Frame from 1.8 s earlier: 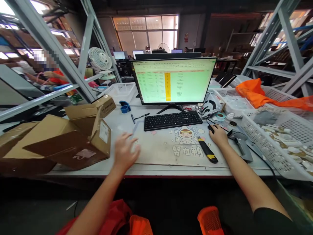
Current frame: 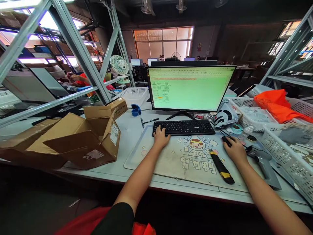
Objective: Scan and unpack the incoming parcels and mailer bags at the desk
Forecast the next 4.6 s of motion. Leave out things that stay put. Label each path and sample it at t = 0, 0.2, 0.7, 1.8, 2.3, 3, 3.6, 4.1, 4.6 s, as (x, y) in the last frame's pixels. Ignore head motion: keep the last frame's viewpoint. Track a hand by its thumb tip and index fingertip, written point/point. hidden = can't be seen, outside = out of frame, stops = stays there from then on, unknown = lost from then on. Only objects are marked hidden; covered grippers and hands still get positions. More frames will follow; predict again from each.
right hand: (225, 142)/(225, 137) (224, 142)/(225, 137) (225, 143)/(225, 138) (228, 143)/(228, 137) (228, 143)/(228, 138) (202, 133)/(202, 130) (187, 125)/(189, 123) (193, 134)/(195, 131) (193, 136)/(195, 132)

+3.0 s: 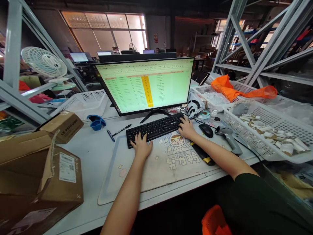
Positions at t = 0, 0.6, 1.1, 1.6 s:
right hand: (179, 128)/(179, 125) (164, 124)/(165, 121) (172, 132)/(173, 127) (172, 133)/(173, 128)

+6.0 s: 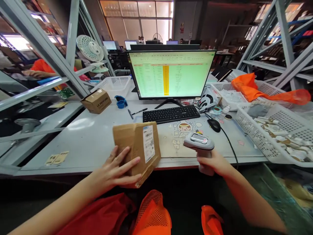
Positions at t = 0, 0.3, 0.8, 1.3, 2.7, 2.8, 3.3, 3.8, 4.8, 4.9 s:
taped brown cardboard parcel with shipping label: (138, 149) (126, 149) (140, 151) hidden (156, 139) stops
gray handheld barcode scanner: (201, 149) (234, 143) (192, 155) (220, 155) (202, 155) (201, 157) (197, 159) (203, 156) (207, 158) (208, 158)
left hand: (125, 170)/(139, 175) (110, 173)/(127, 169) (142, 179)/(123, 162) unknown
right hand: (200, 155)/(200, 151) (224, 146)/(228, 146) (186, 167)/(182, 155) (210, 164)/(208, 165) (192, 164)/(193, 160) (192, 166)/(191, 157) (191, 169)/(189, 156) (193, 165)/(192, 157) (196, 167)/(197, 163) (197, 168)/(199, 165)

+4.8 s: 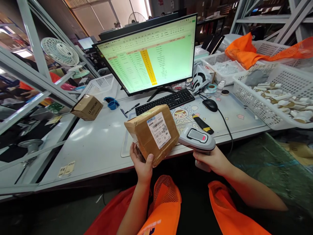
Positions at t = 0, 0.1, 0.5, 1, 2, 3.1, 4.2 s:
taped brown cardboard parcel with shipping label: (153, 134) (153, 134) (148, 134) (165, 140) stops
gray handheld barcode scanner: (199, 144) (200, 144) (227, 122) (231, 116) stops
left hand: (151, 153)/(132, 142) (150, 153)/(132, 142) (139, 149)/(129, 139) (144, 132)/(147, 131) (152, 117)/(148, 111) (153, 114)/(149, 110) (152, 114)/(149, 110)
right hand: (190, 154)/(192, 149) (191, 154)/(194, 150) (222, 123)/(226, 122) (227, 114)/(230, 113) (211, 116)/(211, 116) (179, 99)/(180, 96) (184, 100)/(183, 97)

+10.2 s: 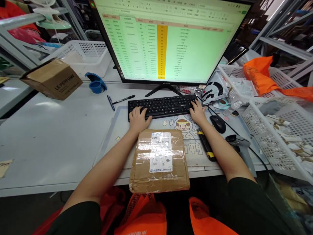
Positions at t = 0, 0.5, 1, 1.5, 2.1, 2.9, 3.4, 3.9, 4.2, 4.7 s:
taped brown cardboard parcel with shipping label: (159, 160) (159, 160) (159, 160) (159, 160) (159, 160) (164, 162) (151, 164) (151, 164) (151, 162) (126, 169)
black and yellow utility knife: (206, 145) (206, 145) (206, 145) (206, 145) (206, 145) (206, 145) (206, 164) (180, 188) (182, 178) (223, 164)
black wired computer mouse: (218, 123) (218, 123) (217, 122) (216, 122) (216, 123) (222, 128) stops
left hand: (151, 116)/(147, 109) (151, 116)/(147, 109) (150, 117)/(146, 109) (148, 118)/(146, 110) (147, 113)/(144, 105) (144, 180)/(126, 172) (159, 198)/(155, 185) (155, 194)/(152, 199) (155, 194)/(154, 201) (99, 212)/(97, 193)
right hand: (191, 109)/(190, 103) (190, 107)/(191, 100) (213, 121)/(216, 115) (212, 121)/(214, 117) (213, 120)/(216, 116) (194, 157)/(193, 144) (208, 173)/(207, 161) (188, 199)/(184, 182) (192, 184)/(190, 169) (221, 172)/(222, 159)

